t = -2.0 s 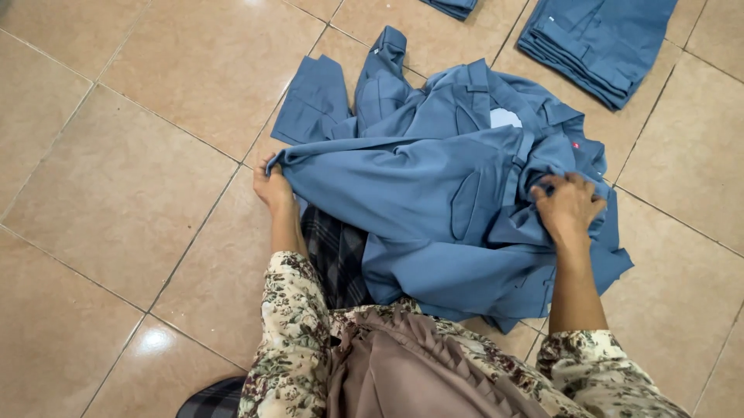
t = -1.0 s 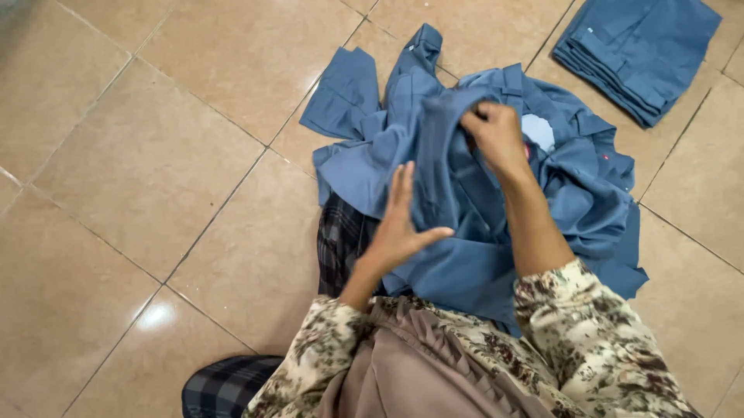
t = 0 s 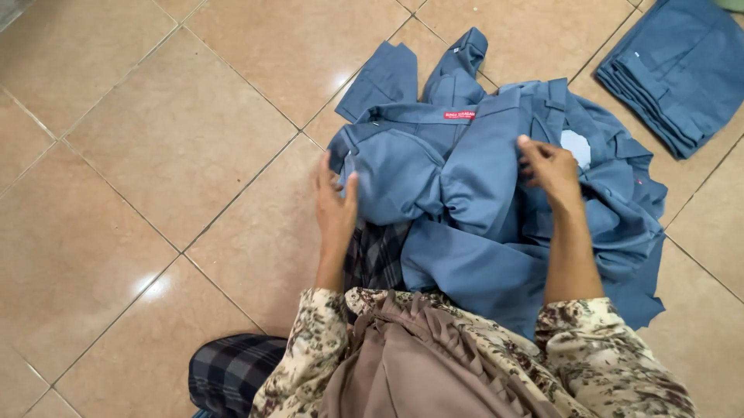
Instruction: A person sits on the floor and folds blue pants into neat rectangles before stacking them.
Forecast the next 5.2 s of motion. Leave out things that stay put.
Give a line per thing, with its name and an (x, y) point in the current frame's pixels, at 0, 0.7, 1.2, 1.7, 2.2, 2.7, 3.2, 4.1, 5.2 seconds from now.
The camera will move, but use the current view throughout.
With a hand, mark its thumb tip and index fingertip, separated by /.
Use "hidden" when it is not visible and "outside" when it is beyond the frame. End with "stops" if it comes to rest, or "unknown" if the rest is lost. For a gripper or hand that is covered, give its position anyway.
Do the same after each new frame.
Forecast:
blue pants: (439, 168) (402, 143) (377, 187) (375, 202) (289, 181) (294, 220) (272, 229) (244, 207) (243, 241)
left hand: (355, 175)/(325, 149) (323, 141)/(324, 154) (228, 181)/(251, 191) (207, 201)/(221, 214) (95, 246)/(133, 251) (86, 298)/(120, 301) (53, 316)/(91, 316) (60, 362)/(97, 344) (135, 315)/(161, 317)
right hand: (520, 141)/(526, 148) (382, 96)/(389, 87) (255, 194)/(254, 189) (309, 240)/(299, 240) (279, 165)/(288, 172) (280, 261)/(287, 254) (245, 266)/(256, 264) (266, 229)/(271, 227) (257, 270)/(224, 279)

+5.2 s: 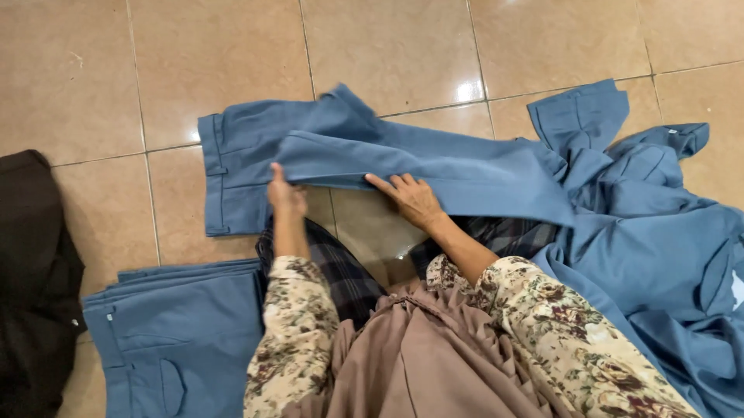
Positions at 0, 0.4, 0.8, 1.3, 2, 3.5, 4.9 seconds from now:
blue pants: (389, 157) (339, 164) (335, 170) (335, 178) (331, 163) (316, 162) (316, 162)
left hand: (269, 156)/(274, 173) (186, 179)/(196, 185) (241, 188)/(235, 208) (315, 152)/(322, 131) (287, 126)/(284, 122) (333, 158)/(319, 139) (383, 169)/(368, 146)
right hand: (394, 187)/(368, 175) (408, 217)/(406, 202) (453, 169)/(446, 160) (460, 179)/(463, 159) (463, 154)/(461, 151) (402, 156)/(402, 132) (394, 163)/(392, 140)

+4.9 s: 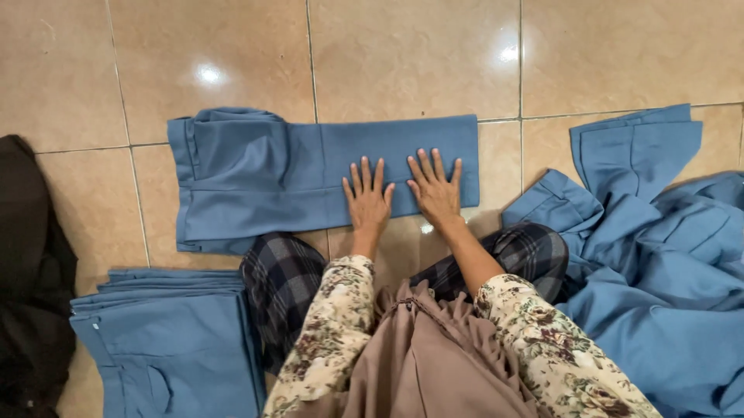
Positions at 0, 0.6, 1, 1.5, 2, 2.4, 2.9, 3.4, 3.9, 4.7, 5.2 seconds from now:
blue pants: (325, 174) (330, 171) (338, 163) (420, 164) (328, 169) (335, 173) (339, 169) (339, 168) (335, 175) (338, 164) (394, 167)
left hand: (395, 186)/(381, 161) (340, 201)/(321, 185) (363, 179)/(348, 168) (489, 184)/(480, 164) (355, 176)/(367, 174) (349, 196)/(336, 187) (383, 195)/(372, 172) (389, 199)/(369, 173) (387, 200)/(368, 174) (375, 224)/(357, 197) (429, 241)/(425, 198)
right hand: (407, 182)/(407, 158) (447, 176)/(473, 165) (474, 159)/(490, 146) (621, 138)/(623, 117) (387, 163)/(398, 143) (378, 188)/(384, 170) (411, 184)/(415, 161) (411, 168)/(418, 142) (416, 168)/(425, 142) (476, 167)/(484, 175) (496, 154)/(509, 134)

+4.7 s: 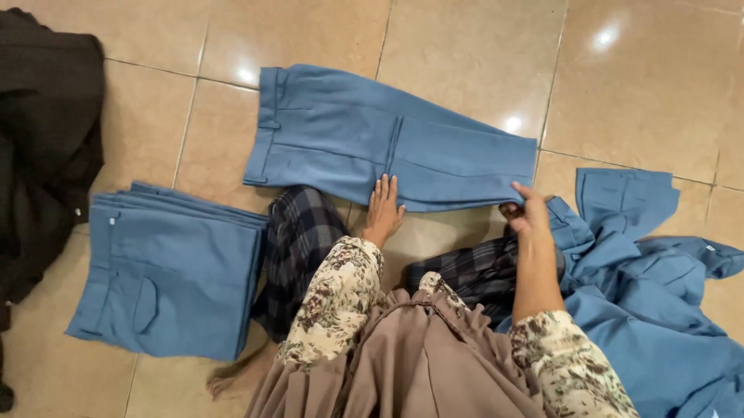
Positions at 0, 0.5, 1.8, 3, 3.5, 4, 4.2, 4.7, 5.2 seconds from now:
blue pants: (384, 142) (444, 154) (421, 154) (440, 140) (439, 146) (411, 156) (412, 155) (412, 161) (412, 175)
left hand: (404, 208)/(393, 178) (451, 237)/(458, 195) (363, 177)/(345, 169) (450, 167)/(446, 176) (393, 152)/(368, 166) (371, 203)/(336, 192) (383, 192)/(362, 162) (388, 186)/(382, 164) (392, 177)/(389, 152)
right hand: (516, 177)/(518, 188) (556, 158)/(570, 143) (434, 224)/(443, 195) (441, 195)/(460, 195) (446, 210)/(471, 200) (459, 211)/(475, 188) (462, 211)/(477, 186) (452, 196)/(469, 180) (432, 185)/(444, 163)

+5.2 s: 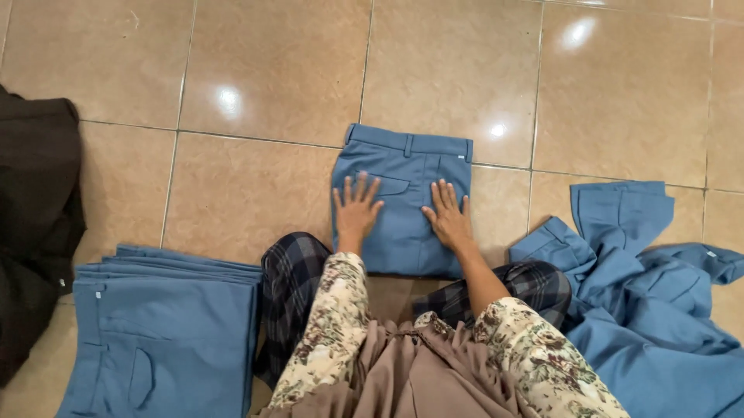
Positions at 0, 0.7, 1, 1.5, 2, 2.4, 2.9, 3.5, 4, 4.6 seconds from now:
blue pants: (402, 200) (405, 195) (409, 194) (401, 176) (289, 158) (166, 256) (182, 315) stops
left hand: (383, 204)/(377, 179) (361, 206)/(343, 207) (362, 205)/(353, 208) (348, 180)/(340, 181) (217, 196)/(215, 199) (100, 346)/(102, 349) (159, 387)/(161, 411) (139, 385)/(92, 411) (151, 299)/(106, 308) (230, 229)/(189, 221)
right hand: (423, 209)/(433, 185) (442, 217)/(467, 205) (438, 216)/(456, 208) (425, 186)/(435, 177) (306, 166)/(314, 154) (165, 250)/(162, 229) (208, 283)/(191, 254) (181, 304)/(159, 283) (187, 267)/(171, 238) (266, 217)/(268, 187)

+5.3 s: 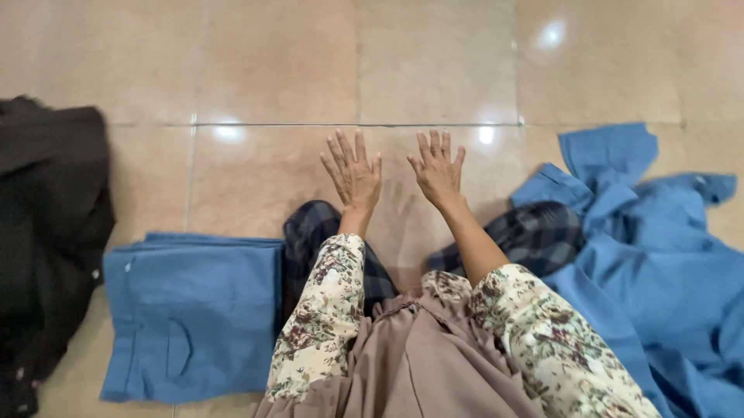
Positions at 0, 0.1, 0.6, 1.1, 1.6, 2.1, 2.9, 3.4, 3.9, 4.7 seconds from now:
blue pants: (674, 296) (674, 296) (674, 296) (674, 296) (660, 290) (659, 249) (631, 267) (649, 249) (605, 226) (611, 242)
left hand: (380, 157)/(358, 132) (400, 154)/(379, 128) (524, 170)/(521, 136) (631, 277)/(661, 249) (635, 288)/(640, 247) (566, 200)/(560, 185) (711, 307)/(704, 258) (659, 214)/(648, 200) (539, 134)/(528, 133) (525, 117)/(497, 119)
right hand: (409, 157)/(420, 135) (429, 154)/(442, 132) (558, 170)/(578, 156) (668, 282)/(696, 276) (656, 296)/(672, 299) (638, 202)/(645, 197) (687, 339)/(704, 333) (741, 238)/outside (562, 143)/(577, 132) (570, 225)/(561, 214)

